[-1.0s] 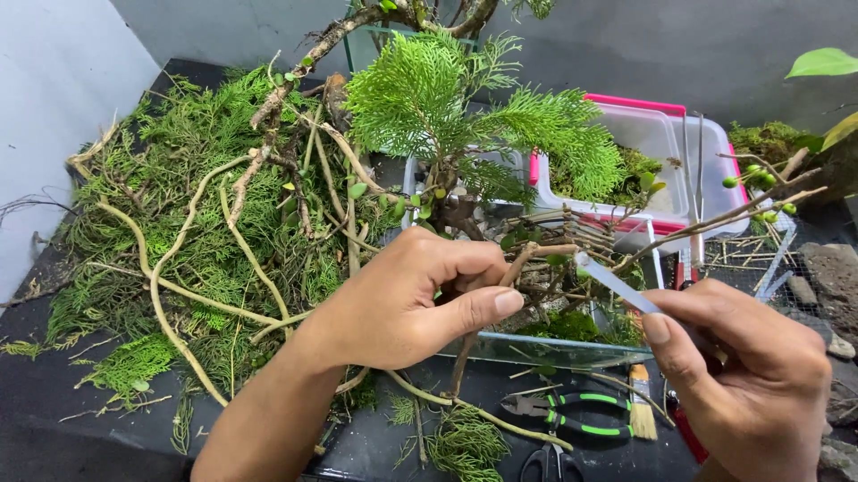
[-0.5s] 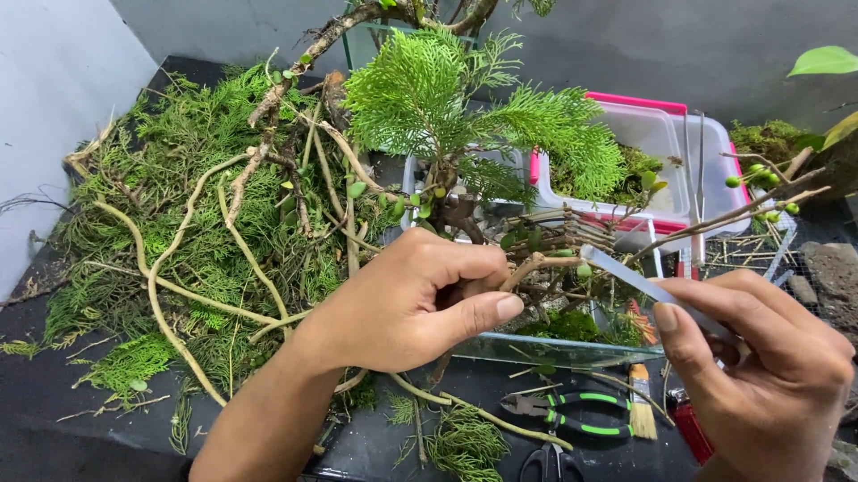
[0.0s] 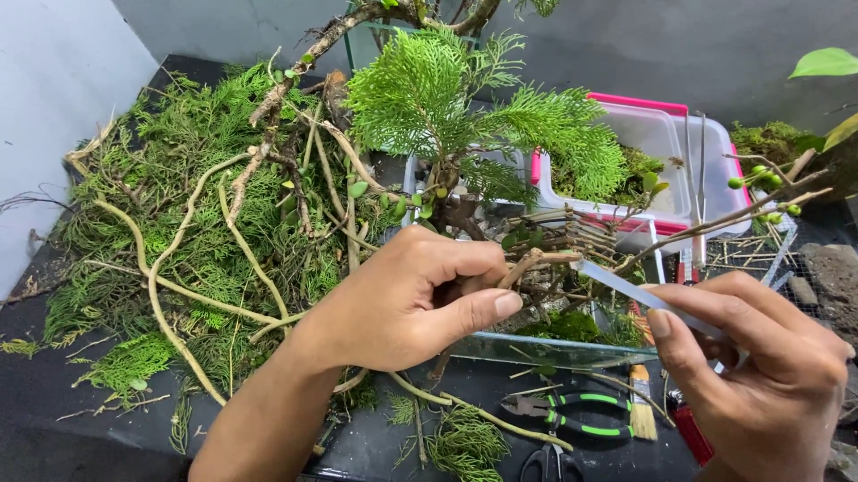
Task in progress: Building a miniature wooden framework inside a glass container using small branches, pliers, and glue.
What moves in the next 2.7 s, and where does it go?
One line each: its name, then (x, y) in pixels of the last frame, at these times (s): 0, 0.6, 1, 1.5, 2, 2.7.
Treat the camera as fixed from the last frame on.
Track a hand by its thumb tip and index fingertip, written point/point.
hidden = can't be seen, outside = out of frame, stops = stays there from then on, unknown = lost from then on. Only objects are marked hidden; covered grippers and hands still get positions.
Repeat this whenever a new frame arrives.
right hand: (655, 303)/(651, 287) (666, 296)/(664, 280) (663, 293)/(663, 277) (651, 304)/(651, 286) (667, 303)/(666, 281) (666, 293)/(675, 269)

